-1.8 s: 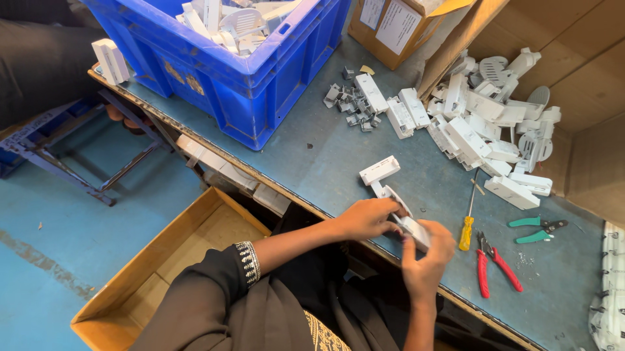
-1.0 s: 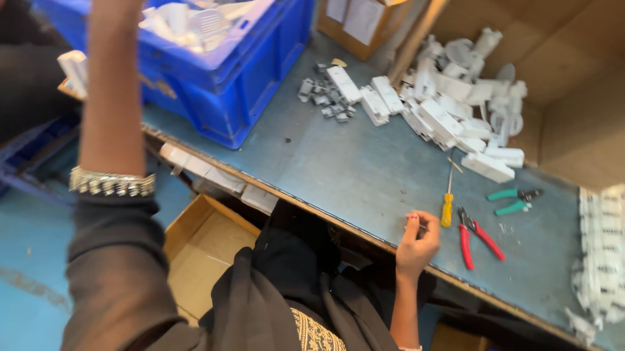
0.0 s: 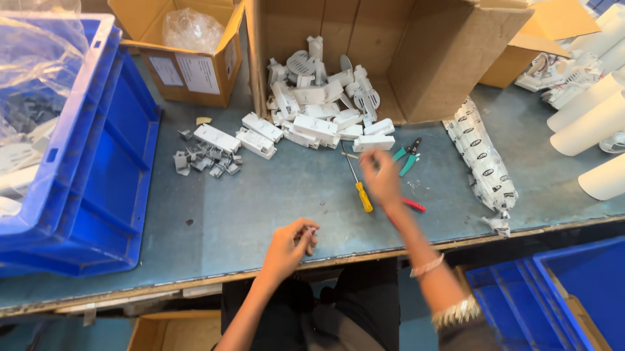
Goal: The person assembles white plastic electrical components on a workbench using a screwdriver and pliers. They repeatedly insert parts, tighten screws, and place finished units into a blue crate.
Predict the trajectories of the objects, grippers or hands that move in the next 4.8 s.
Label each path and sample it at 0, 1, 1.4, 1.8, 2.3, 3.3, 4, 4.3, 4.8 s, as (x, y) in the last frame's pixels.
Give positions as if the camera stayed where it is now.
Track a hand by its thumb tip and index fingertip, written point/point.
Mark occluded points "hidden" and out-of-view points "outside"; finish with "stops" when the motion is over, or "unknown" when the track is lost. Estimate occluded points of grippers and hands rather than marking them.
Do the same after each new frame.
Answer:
white track-light mount with round plate: hidden (376, 89) (297, 183) (284, 190) (279, 197) (274, 200) (272, 200) (271, 204) (268, 223)
white rectangular LED driver: (374, 143) (374, 143) (374, 143) (374, 143) (374, 143) (364, 146) (338, 218) (330, 222) (326, 234)
left hand: (311, 229)/(316, 227) (307, 218)/(311, 216) (303, 187)/(297, 163) (294, 204)/(292, 189) (313, 217)/(313, 208) (310, 212)/(307, 209) (306, 208)/(303, 205) (308, 213)/(305, 208) (308, 236)/(304, 233)
right hand: (365, 159)/(363, 160) (392, 48)/(392, 48) (321, 164)/(322, 162) (326, 215)/(326, 212) (321, 214)/(320, 212) (368, 153)/(364, 135) (363, 225)/(349, 211) (338, 234)/(334, 211) (360, 206)/(362, 186)

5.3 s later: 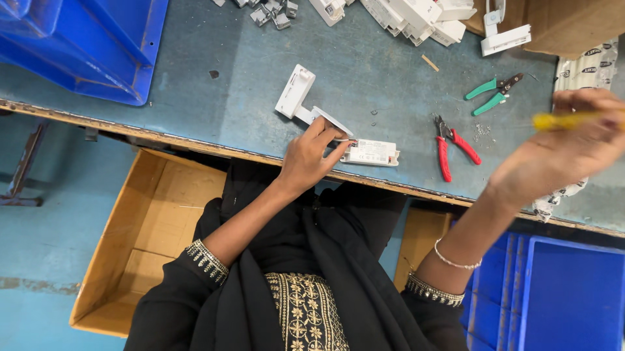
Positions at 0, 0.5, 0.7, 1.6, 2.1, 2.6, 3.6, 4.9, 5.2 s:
yellow-handled screwdriver: (561, 121) (463, 152) (448, 147) (425, 137) (428, 141) (438, 143) (429, 138) (439, 146) (430, 140)
right hand: (589, 120)/(568, 114) (557, 150)/(484, 169) (530, 136)/(465, 165) (488, 115)/(444, 153) (491, 123)/(445, 158) (506, 126)/(457, 160) (496, 117)/(454, 154) (499, 125)/(468, 159) (482, 113)/(458, 152)

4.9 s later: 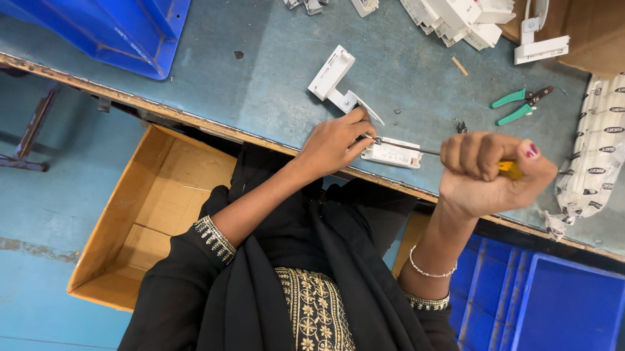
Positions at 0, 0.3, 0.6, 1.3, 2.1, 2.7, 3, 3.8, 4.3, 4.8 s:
white rectangular LED driver: (393, 153) (393, 153) (393, 153) (393, 153) (377, 153) (387, 152) stops
yellow-handled screwdriver: (469, 160) (461, 153) (476, 158) (494, 178) (397, 154) (408, 159) stops
left hand: (372, 142)/(370, 136) (370, 144)/(368, 138) (369, 142)/(370, 135) (370, 146)/(370, 135) (370, 145)/(369, 140) (368, 148)/(365, 143) (367, 146)/(371, 138) (366, 153)/(367, 146) (356, 159)/(368, 148) (365, 146)/(365, 137)
right hand: (539, 147)/(496, 177) (524, 133)/(487, 169) (547, 140)/(500, 174) (461, 143)/(457, 171) (381, 145)/(388, 151) (377, 165)/(389, 139) stops

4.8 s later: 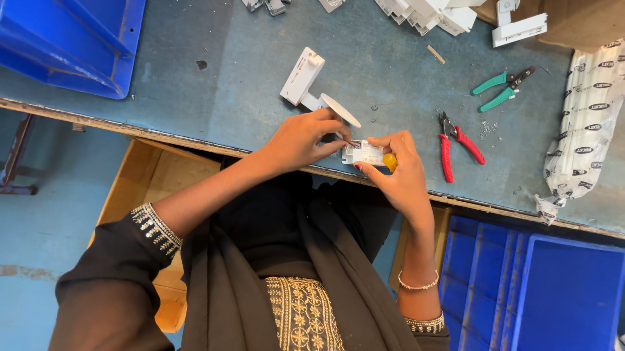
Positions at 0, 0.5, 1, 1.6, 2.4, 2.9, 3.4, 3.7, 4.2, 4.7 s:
white track-light mount with round plate: (313, 96) (325, 92) (320, 103) (319, 101) (317, 105) (317, 109) (321, 109) (326, 109) (333, 107) (333, 107)
white rectangular LED driver: (366, 153) (367, 154) (370, 152) (376, 151) (376, 151) (376, 151) (372, 156) (376, 162) (382, 163) (382, 163)
yellow-handled screwdriver: (391, 161) (389, 161) (392, 159) (459, 166) (446, 160) (457, 161) (396, 180) (408, 177) (441, 143) (440, 125)
left hand: (345, 148)/(344, 139) (345, 146)/(346, 138) (348, 152)/(349, 141) (348, 149)/(350, 137) (349, 152)/(350, 138) (351, 150)/(350, 141) (349, 146)/(348, 141) (349, 147)/(352, 141) outside (271, 15)/(277, 21)
right hand: (357, 166)/(371, 143) (356, 165)/(370, 142) (365, 158)/(374, 144) (559, 173)/(478, 187) (517, 145)/(459, 179) (419, 152)/(425, 140) (365, 167)/(387, 146) (381, 167)/(385, 147) (414, 124)/(431, 116) (436, 133)/(425, 100)

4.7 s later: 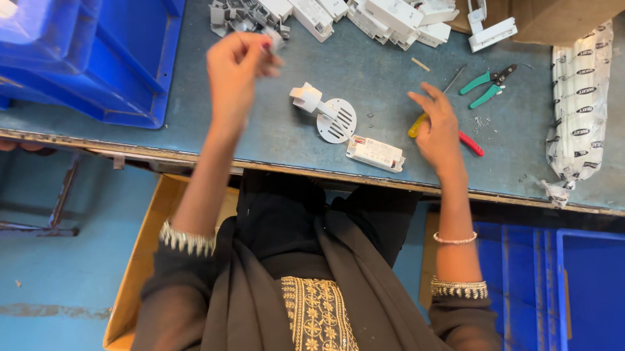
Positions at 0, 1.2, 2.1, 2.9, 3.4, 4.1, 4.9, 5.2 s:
white track-light mount with round plate: (324, 110) (318, 106) (317, 102) (313, 102) (323, 110) (325, 114) (326, 118) (339, 114)
white rectangular LED driver: (375, 154) (365, 150) (359, 146) (358, 145) (364, 158) (341, 109) (354, 158) (370, 152)
small grey terminal cover: (272, 40) (367, 133) (352, 134) (345, 135) hidden hidden hidden hidden
left hand: (264, 42)/(270, 46) (342, 131)/(336, 135) (343, 127)/(337, 130) (340, 126)/(335, 129) (351, 156)/(357, 142) (330, 116)/(328, 107) (339, 161)/(345, 144) (353, 159)/(360, 146)
right hand: (425, 122)/(408, 94) (367, 144)/(365, 121) (352, 142)/(351, 125) (350, 137)/(351, 123) (351, 158)/(355, 144) (337, 122)/(350, 105) (350, 169)/(361, 149) (366, 167)/(376, 147)

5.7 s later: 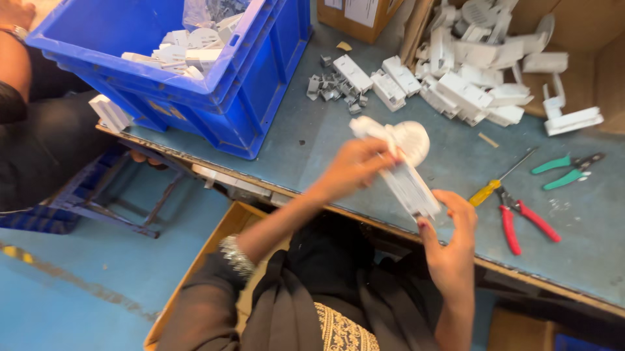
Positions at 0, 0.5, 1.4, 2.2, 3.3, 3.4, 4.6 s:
white rectangular LED driver: (409, 187) outside hidden hidden outside stops
white track-light mount with round plate: (563, 113) (563, 113) (563, 113) (563, 113) (550, 94) (527, 109) (377, 127)
left hand: (399, 156)/(404, 159) outside (268, 232)/(289, 222) (395, 319)/(395, 317) (382, 306)/(397, 306) (386, 277)/(406, 272) (388, 147)/(404, 140)
right hand: (420, 224)/(433, 200) (364, 307)/(356, 309) (506, 254)/(490, 253) (453, 226)/(453, 225) (531, 97)/(549, 85) (518, 124)/(520, 112) (403, 153)/(406, 138)

